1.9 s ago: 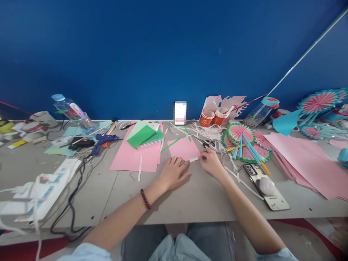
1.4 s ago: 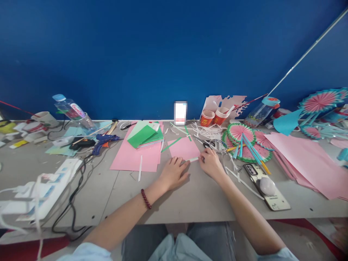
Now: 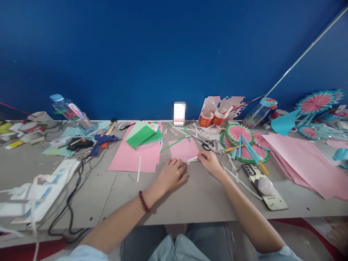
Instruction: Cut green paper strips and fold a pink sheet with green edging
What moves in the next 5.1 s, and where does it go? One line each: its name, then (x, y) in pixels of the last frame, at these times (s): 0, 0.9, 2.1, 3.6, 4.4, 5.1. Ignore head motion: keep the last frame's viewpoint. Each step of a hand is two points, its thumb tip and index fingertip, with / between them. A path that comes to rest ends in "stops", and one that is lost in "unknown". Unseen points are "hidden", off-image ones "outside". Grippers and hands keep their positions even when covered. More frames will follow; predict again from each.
right hand: (200, 156)/(200, 160) (199, 157)/(198, 162) (198, 158)/(197, 161) (194, 157)/(199, 153) (200, 156)/(199, 153) (192, 158)/(197, 152)

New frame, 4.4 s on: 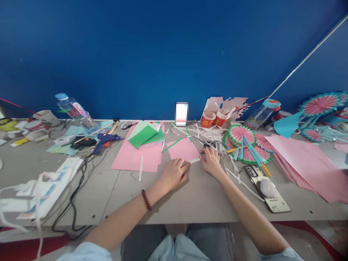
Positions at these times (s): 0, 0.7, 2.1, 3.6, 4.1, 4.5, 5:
small pink paper sheet: (184, 151) (184, 150) (185, 150) (190, 152) stops
short white tape strip: (195, 160) (196, 159) hidden hidden hidden (191, 166) (193, 166)
left hand: (187, 174)/(192, 166) (183, 171)/(188, 168) (182, 163)/(183, 164) (182, 161)/(182, 166) (183, 162)/(184, 167) (183, 164)/(184, 169) (183, 166)/(184, 170)
right hand: (202, 157)/(201, 153) (193, 159)/(199, 152) (189, 162)/(187, 163) (189, 164)/(181, 161) (186, 163)/(181, 162) (186, 163)/(182, 164) (185, 164)/(182, 166)

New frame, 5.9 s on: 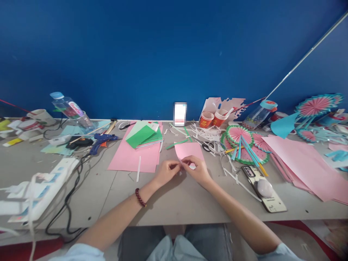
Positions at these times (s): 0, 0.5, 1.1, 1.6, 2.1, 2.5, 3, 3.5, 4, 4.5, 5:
small pink paper sheet: (189, 152) (186, 152) (184, 151) (181, 150) (179, 152) stops
white tape backing strip: (182, 162) (184, 160) (201, 143) hidden hidden hidden hidden hidden hidden hidden hidden
left hand: (182, 165)/(184, 169) (181, 164)/(184, 167) (179, 160)/(180, 163) (175, 157)/(179, 161) (182, 161)/(182, 167) (181, 161)/(182, 166) (181, 163)/(183, 166) (180, 164)/(182, 169) (182, 164)/(182, 171) (183, 164)/(184, 169) (184, 164)/(184, 172)
right hand: (184, 163)/(182, 162) (187, 157)/(187, 159) (206, 147)/(205, 143) (190, 160)/(188, 162) (186, 165)/(183, 166) (187, 161)/(184, 161) (185, 163)/(181, 164) stops

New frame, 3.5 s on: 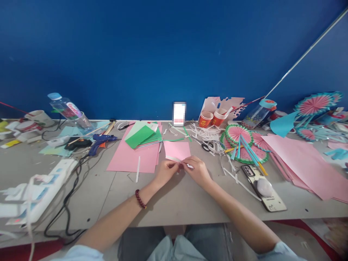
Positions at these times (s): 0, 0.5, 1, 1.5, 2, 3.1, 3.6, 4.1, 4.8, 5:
short white tape strip: (189, 166) (190, 166) (190, 166) (190, 166) (188, 163) (187, 163) (188, 163) (205, 151) hidden hidden
right hand: (184, 163)/(181, 165) (185, 164)/(181, 166) (187, 162)/(183, 164) (187, 163)/(182, 165) (187, 163)/(184, 166) (186, 162)/(182, 164) (186, 163)/(183, 165) (208, 147)/(207, 148) (186, 164)/(183, 162) (185, 165)/(181, 163)

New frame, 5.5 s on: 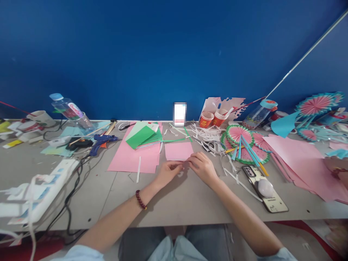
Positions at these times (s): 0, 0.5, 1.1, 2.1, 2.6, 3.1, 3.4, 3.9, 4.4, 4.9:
small pink paper sheet: (179, 152) (180, 158) (184, 165) (184, 176) (196, 179) (194, 180) (194, 180) (197, 179) stops
thin green paper strip: (175, 141) (175, 141) (175, 141) (170, 140) (187, 151) (184, 162) (185, 163) (184, 158) (185, 161) (185, 161)
left hand: (184, 165)/(185, 164) (167, 157)/(171, 153) (173, 166)/(176, 165) (179, 173)/(183, 164) (182, 168)/(181, 168) (177, 161)/(176, 166) (177, 161)/(177, 167) (192, 194)/(194, 182) (190, 194)/(191, 175) (191, 193)/(191, 176)
right hand: (190, 161)/(186, 162) (198, 157)/(196, 159) (203, 154)/(196, 149) (170, 141)/(168, 142) (185, 149)/(181, 147) (184, 165)/(181, 158) (187, 162)/(188, 165) (185, 157)/(186, 160) stops

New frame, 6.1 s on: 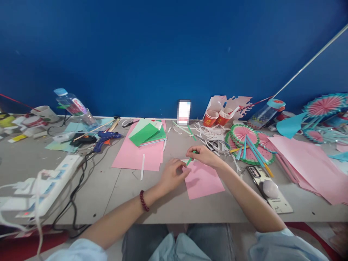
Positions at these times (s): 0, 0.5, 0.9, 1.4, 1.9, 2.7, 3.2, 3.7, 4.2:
left hand: (190, 170)/(188, 169) (184, 162)/(182, 168) (188, 173)/(188, 173) (193, 189)/(195, 177) stops

